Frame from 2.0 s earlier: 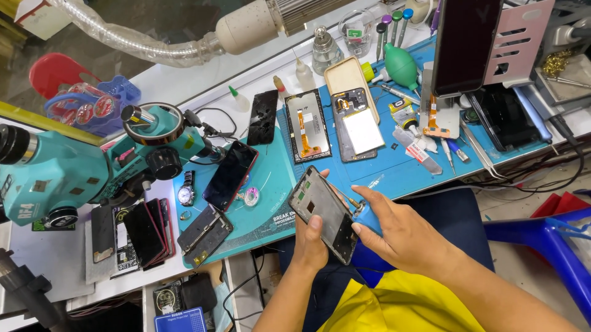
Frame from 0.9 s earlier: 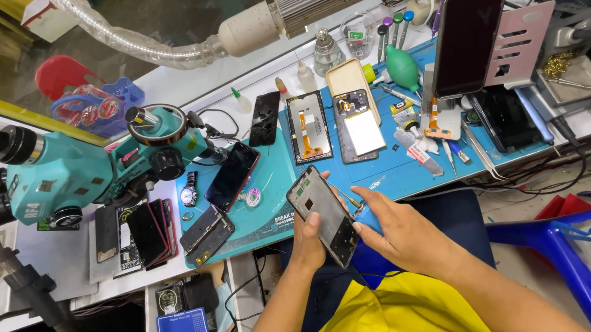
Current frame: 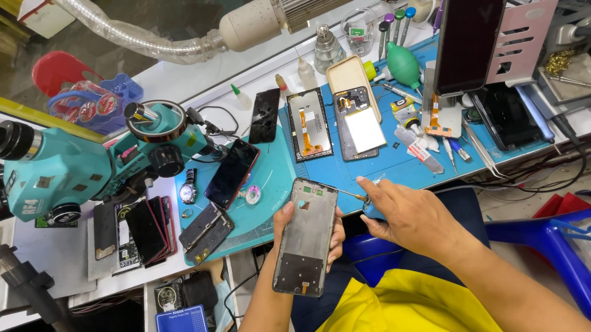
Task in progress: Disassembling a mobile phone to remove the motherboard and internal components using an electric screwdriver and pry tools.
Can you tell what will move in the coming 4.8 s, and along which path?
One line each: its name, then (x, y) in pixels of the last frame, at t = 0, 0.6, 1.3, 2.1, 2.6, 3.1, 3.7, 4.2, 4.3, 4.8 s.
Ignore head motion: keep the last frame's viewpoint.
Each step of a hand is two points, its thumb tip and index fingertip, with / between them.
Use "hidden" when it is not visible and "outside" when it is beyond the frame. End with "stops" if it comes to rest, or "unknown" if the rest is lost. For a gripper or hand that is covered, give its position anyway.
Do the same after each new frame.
gray phone frame with black end: (306, 237) (299, 234) (297, 238) (293, 233) (315, 241) (316, 244) (305, 241) (313, 235) (307, 225) (316, 211)
blue electric rotary tool: (375, 208) (379, 212) (387, 204) (383, 212) (376, 210) (378, 212) (377, 214) (376, 209) (378, 211) (365, 212)
left hand: (292, 205)/(342, 216) (284, 199)/(337, 216) (285, 201)/(338, 227) (280, 195)/(332, 220) (308, 205)/(354, 232) (310, 208)/(354, 234) (295, 205)/(343, 224) (294, 208)/(340, 211) (275, 201)/(328, 188) (305, 211)/(321, 169)

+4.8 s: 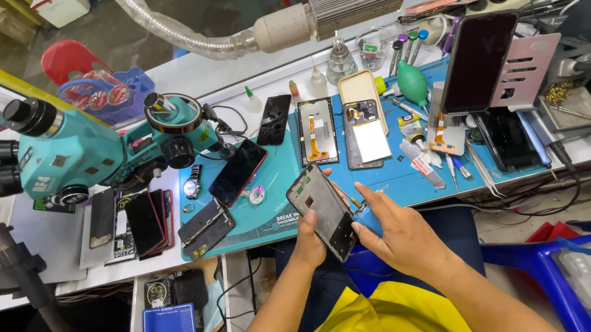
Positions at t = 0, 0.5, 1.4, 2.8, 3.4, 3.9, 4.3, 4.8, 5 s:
gray phone frame with black end: (322, 212) (332, 211) (338, 219) (320, 213) (313, 214) (337, 193) (348, 201) (270, 200) (279, 206)
blue electric rotary tool: (368, 218) (371, 212) (377, 218) (364, 203) (374, 194) (374, 202) (379, 201) (383, 198) (368, 211)
left hand: (313, 210)/(329, 172) (324, 204)/(335, 168) (326, 211)/(338, 173) (306, 197)/(333, 176) (294, 187)/(332, 180) (344, 213)/(324, 164) (344, 197)/(368, 209) (300, 202)/(261, 169) (313, 203)/(269, 175)
right hand: (355, 226)/(356, 182) (359, 218)/(361, 175) (362, 224)/(365, 178) (351, 210)/(352, 167) (360, 201)/(357, 166) (350, 227)/(357, 185) (357, 222)/(358, 190) (370, 204)/(368, 179) (354, 216)/(352, 180)

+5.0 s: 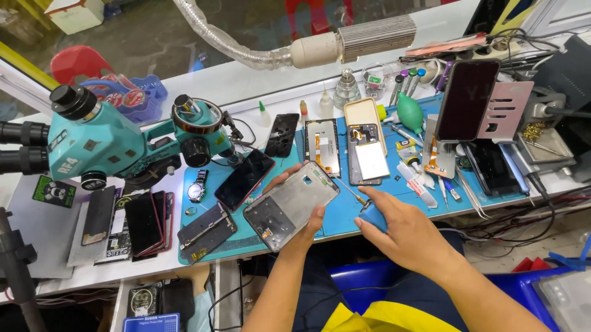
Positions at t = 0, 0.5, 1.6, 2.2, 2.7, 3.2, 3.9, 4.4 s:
gray phone frame with black end: (291, 206) (312, 219) (312, 214) (427, 206) (420, 195) (310, 217) (292, 201) (291, 190)
blue electric rotary tool: (373, 217) (366, 212) (372, 212) (536, 255) (543, 269) (378, 217) (375, 214) (371, 216)
left hand: (324, 205)/(284, 177) (348, 213)/(309, 189) (340, 214)/(310, 186) (459, 223)/(440, 179) (447, 203)/(426, 170) (349, 210)/(306, 190) (319, 209)/(294, 178) (292, 190)/(295, 166)
right hand: (360, 220)/(359, 189) (352, 218)/(357, 178) (359, 216)/(363, 178) (508, 244)/(556, 206) (507, 257)/(555, 214) (363, 224)/(365, 180) (366, 220)/(359, 177) (362, 222)/(354, 179)

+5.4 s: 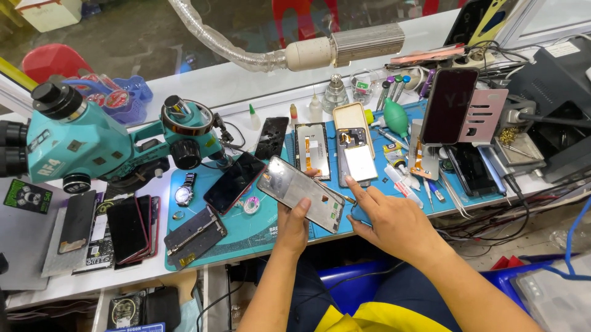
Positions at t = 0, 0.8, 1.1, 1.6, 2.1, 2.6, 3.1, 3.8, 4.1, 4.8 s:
gray phone frame with black end: (301, 194) (307, 199) (293, 195) (319, 209) (301, 214) (303, 212) (310, 152) (299, 162) (304, 191) (309, 186)
blue electric rotary tool: (361, 213) (363, 215) (368, 216) (356, 212) (369, 190) (372, 188) (347, 229) (370, 241) (373, 178) (354, 203)
left hand: (308, 198)/(312, 171) (321, 204)/(317, 173) (288, 194)/(309, 169) (317, 208)/(340, 188) (290, 199)/(328, 218) (290, 194)/(331, 216) (306, 144)/(331, 154) (283, 149)/(322, 157) (280, 178)/(330, 187) (328, 182)/(318, 184)
right hand: (353, 220)/(345, 176) (356, 225)/(347, 177) (355, 224)/(352, 178) (342, 215)/(347, 173) (363, 191)/(350, 162) (363, 190)/(351, 160) (340, 203)/(301, 186) (360, 240)/(332, 217) (351, 182)/(355, 153) (324, 218)/(334, 181)

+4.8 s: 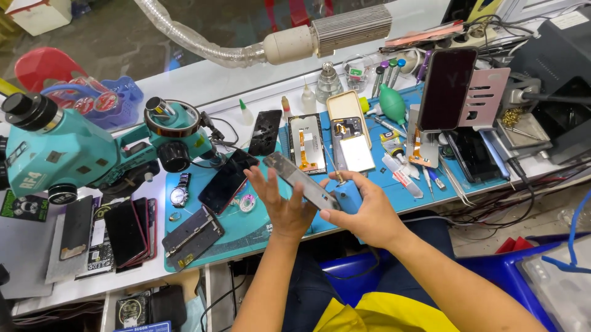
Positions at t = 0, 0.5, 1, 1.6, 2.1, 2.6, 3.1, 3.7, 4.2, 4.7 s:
gray phone frame with black end: (301, 183) (280, 200) (290, 206) (269, 200) (266, 180) (274, 194) (282, 193) (284, 197) (278, 199) (278, 198)
blue electric rotary tool: (348, 198) (361, 185) (357, 192) (358, 198) (359, 205) (361, 211) stops
left hand: (322, 177)/(308, 181) (313, 202)/(270, 165) (322, 209)/(284, 178) (280, 210)/(269, 166) (247, 182)/(273, 153) (243, 200)/(276, 171) (244, 192)/(295, 167) (246, 195)/(297, 171) (241, 200)/(289, 172) (237, 201)/(288, 171)
right hand: (318, 215)/(327, 176) (345, 187)/(345, 152) (342, 196)/(341, 159) (349, 199)/(338, 162) (350, 209)/(338, 173) (351, 217)/(343, 177) (353, 215)/(343, 178) (352, 220)/(344, 180) (350, 224)/(342, 185) (353, 220)/(343, 181)

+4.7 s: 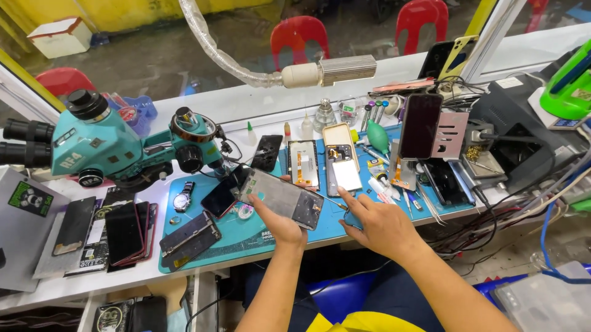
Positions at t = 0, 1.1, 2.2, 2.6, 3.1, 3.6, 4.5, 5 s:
gray phone frame with black end: (282, 198) (291, 201) (292, 199) (295, 201) (303, 202) (311, 210) (308, 190) (323, 183)
blue electric rotary tool: (354, 219) (350, 219) (356, 216) (353, 218) (353, 216) (354, 207) (341, 204) (351, 203)
left hand: (247, 196)/(292, 177) (258, 193)/(303, 178) (259, 193)/(305, 178) (261, 195)/(309, 181) (274, 190)/(317, 178) (282, 191)/(329, 195) (287, 167)/(300, 176) (313, 187)/(285, 161)
right hand: (345, 224)/(337, 188) (340, 223)/(333, 188) (345, 222)/(341, 184) (342, 223)/(337, 185) (341, 220)/(338, 182) (341, 212)/(342, 176) (316, 231)/(329, 175) (328, 214)/(343, 171)

